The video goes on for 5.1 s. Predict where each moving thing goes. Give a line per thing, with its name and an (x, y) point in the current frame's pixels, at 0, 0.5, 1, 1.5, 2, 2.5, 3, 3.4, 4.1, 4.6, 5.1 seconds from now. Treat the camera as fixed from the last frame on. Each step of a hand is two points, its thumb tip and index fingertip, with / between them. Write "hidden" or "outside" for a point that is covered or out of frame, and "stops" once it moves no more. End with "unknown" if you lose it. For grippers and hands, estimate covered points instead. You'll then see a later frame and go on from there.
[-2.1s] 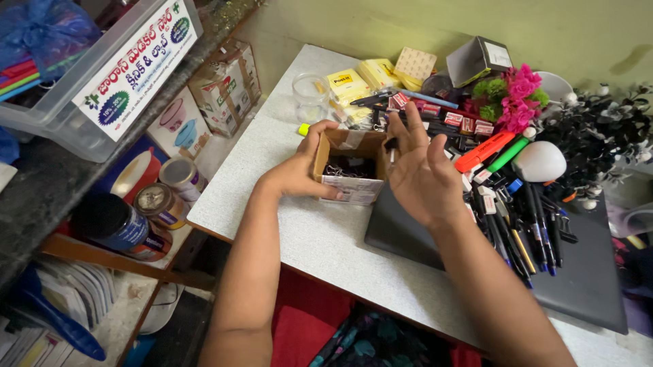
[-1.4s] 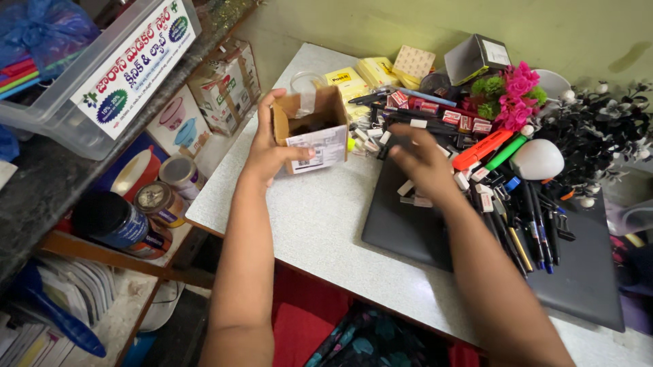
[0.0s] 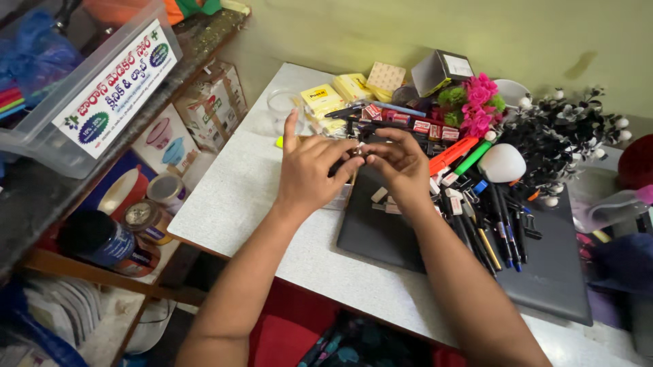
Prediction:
eraser in red and white sleeve: hidden hidden (436, 215) (436, 215) (436, 215) (436, 215) (435, 217) (418, 206) hidden hidden (407, 205)
black binder clip: (358, 150) (318, 154) hidden hidden hidden hidden hidden hidden hidden hidden hidden
left hand: (360, 159)/(352, 148) (324, 152)/(323, 143) (416, 193)/(423, 182) (413, 189)/(418, 178) (416, 200)/(416, 177) (425, 186)/(426, 176) (426, 209)/(437, 207) (409, 188)/(423, 189) (424, 214)/(433, 204) (426, 205)/(436, 200) (424, 177)/(420, 175)
right hand: (370, 158)/(378, 132) (404, 134)/(403, 126) (445, 131)/(439, 127) (439, 132)/(433, 129) (439, 134)/(432, 130) (438, 134)/(432, 131) (449, 132)/(442, 128) stops

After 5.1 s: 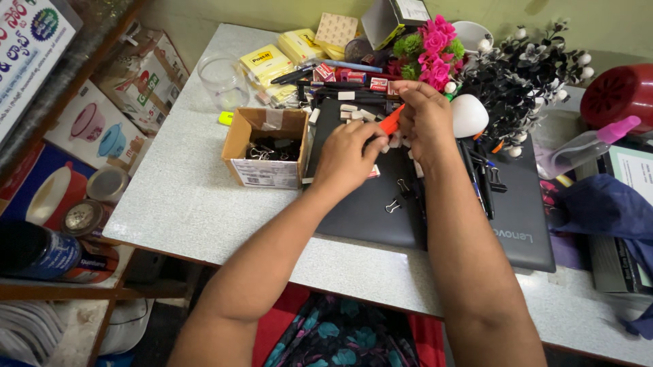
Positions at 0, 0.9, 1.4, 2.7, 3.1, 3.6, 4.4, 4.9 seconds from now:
black binder clip: (369, 146) (363, 103) (305, 130) hidden hidden hidden hidden hidden
black binder clip: hidden hidden hidden (358, 106) (357, 104) (349, 115) hidden hidden
left hand: (384, 141)/(380, 140) (350, 107)/(350, 104) (357, 121)/(359, 112) (360, 113)/(368, 108) (351, 110)/(349, 105) (349, 115)/(343, 108) (351, 115)/(337, 101) (346, 114)/(338, 101)
right hand: (405, 89)/(396, 86) (379, 95)/(378, 99) (313, 144)/(305, 128) (366, 106)/(357, 99) (365, 100)/(363, 91) (356, 122)/(347, 106) (369, 122)/(343, 106) (366, 121)/(339, 106)

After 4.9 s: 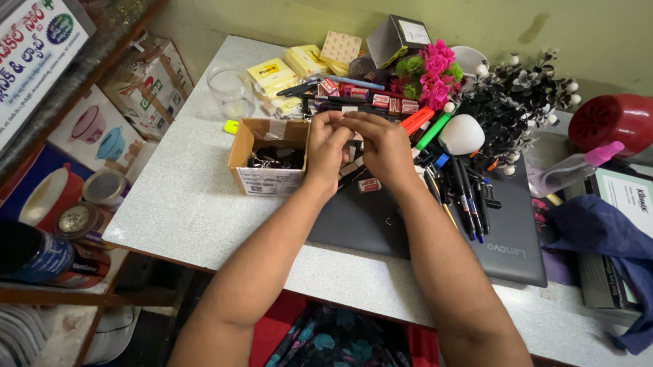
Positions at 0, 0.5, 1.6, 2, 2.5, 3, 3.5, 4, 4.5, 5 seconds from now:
black binder clip: hidden (350, 131) (352, 123) (282, 150) hidden hidden hidden hidden hidden hidden
black binder clip: hidden hidden hidden hidden (348, 118) (369, 110) (288, 154) hidden hidden hidden
black binder clip: (390, 220) (390, 220) (390, 220) (390, 220) (390, 220) (390, 220) hidden hidden hidden (409, 208)
left hand: (348, 127)/(340, 115) (346, 133)/(340, 116) (342, 111)/(351, 122) (325, 123)/(334, 124) (356, 130)/(345, 105) (356, 123)/(355, 112) (378, 154)/(378, 147) (401, 229)/(400, 196) (406, 210)/(403, 196) (406, 214)/(405, 208)
right hand: (368, 135)/(343, 120) (367, 140)/(343, 120) (358, 129)/(355, 114) (297, 163)/(285, 150) (356, 114)/(351, 102) (375, 101)/(372, 89) (302, 165)/(289, 154) (400, 102)/(393, 93) (419, 101)/(412, 93) (418, 101)/(411, 93)

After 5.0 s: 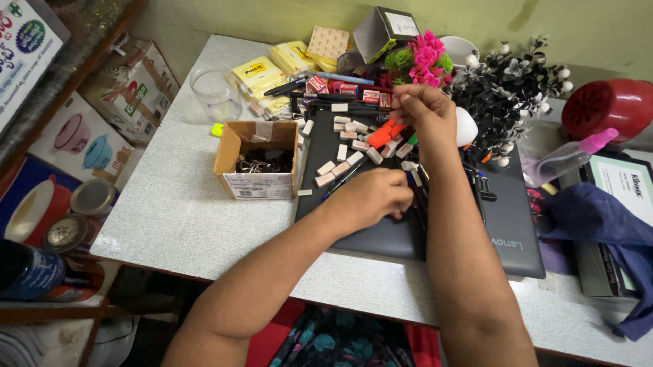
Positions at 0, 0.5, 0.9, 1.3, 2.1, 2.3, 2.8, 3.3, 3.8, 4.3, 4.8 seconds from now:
black binder clip: (400, 209) (353, 125) (359, 127) (356, 126) (347, 122) (345, 113) (262, 163) hidden hidden hidden hidden
black binder clip: hidden hidden hidden hidden hidden hidden hidden (358, 123) (360, 120) (345, 115) (271, 160)
left hand: (399, 213)/(398, 207) (357, 126)/(350, 127) (355, 130)/(356, 118) (355, 126)/(358, 118) (350, 128)/(345, 124) (341, 144)/(347, 125) (335, 123)/(335, 115) (353, 127)/(357, 121) (349, 125)/(350, 124) (340, 122)/(343, 120) (381, 168)/(377, 144)
right hand: (406, 97)/(398, 89) (365, 127)/(357, 121) (371, 125)/(366, 116) (370, 135)/(365, 121) (358, 131)/(351, 118) (351, 120)/(351, 105) (293, 179)/(269, 160) (367, 125)/(359, 111) (365, 123)/(363, 112) (354, 118)/(349, 107) (281, 167)/(276, 156)

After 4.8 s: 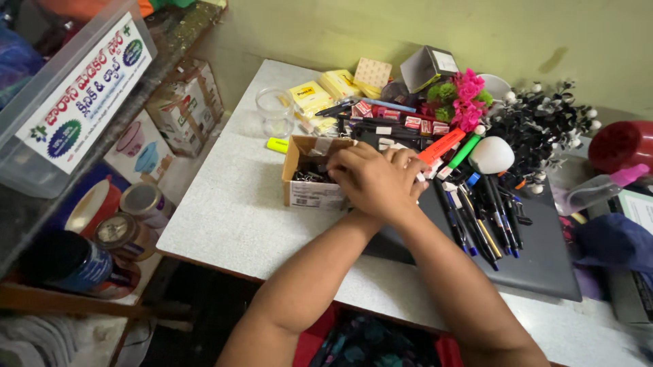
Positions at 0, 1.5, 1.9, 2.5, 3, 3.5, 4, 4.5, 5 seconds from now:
orange highlighter: (440, 147) (417, 132) stops
left hand: (422, 187)/(420, 165) (418, 173)/(413, 138) (426, 167)/(435, 145) (406, 150)/(406, 137) (405, 158)/(415, 147) (415, 156)/(413, 153) (400, 147)/(404, 146) (414, 153)/(413, 150) (405, 157)/(417, 156)
right hand: (339, 177)/(337, 166) (448, 158)/(451, 142) (432, 165)/(441, 141) (432, 166)/(423, 150) (444, 153)/(438, 144) (438, 152)/(439, 141) (429, 166)/(421, 155) (431, 158)/(439, 149) (443, 150)/(443, 145)

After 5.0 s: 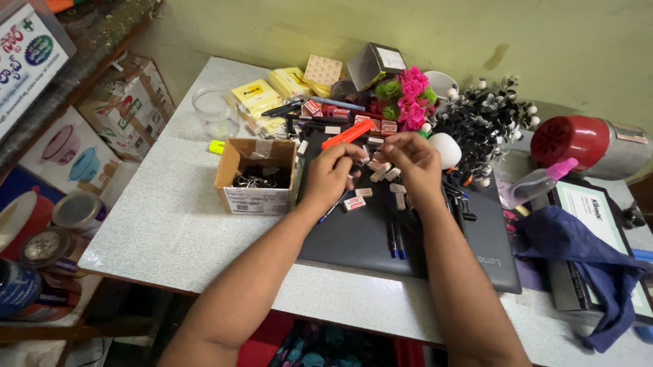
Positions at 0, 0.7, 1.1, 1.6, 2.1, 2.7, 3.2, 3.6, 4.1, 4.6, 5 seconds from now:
small black binder clip: hidden hidden hidden hidden (360, 163) (356, 169) (376, 156) (379, 154) (377, 158) (376, 158) (372, 156)
black pen with blue cap: (392, 230) (384, 231) (367, 218) stops
black pen with blue tip: (400, 232) (395, 233) (388, 226) (408, 230) stops
left hand: (351, 156)/(364, 155) (379, 207)/(393, 201) (369, 189)/(384, 184) (370, 201)/(369, 199) (348, 143)/(363, 144) (348, 152)/(359, 146) (346, 153)/(354, 146) (362, 164)/(369, 154) (365, 166)/(371, 158) (364, 164)/(372, 155) (361, 167)/(363, 149)
right hand: (389, 148)/(389, 142) (433, 135)/(430, 130) (432, 135)/(428, 132) (426, 138)/(422, 134) (370, 176)/(365, 152) (364, 182)/(364, 163) (383, 155)/(376, 148) stops

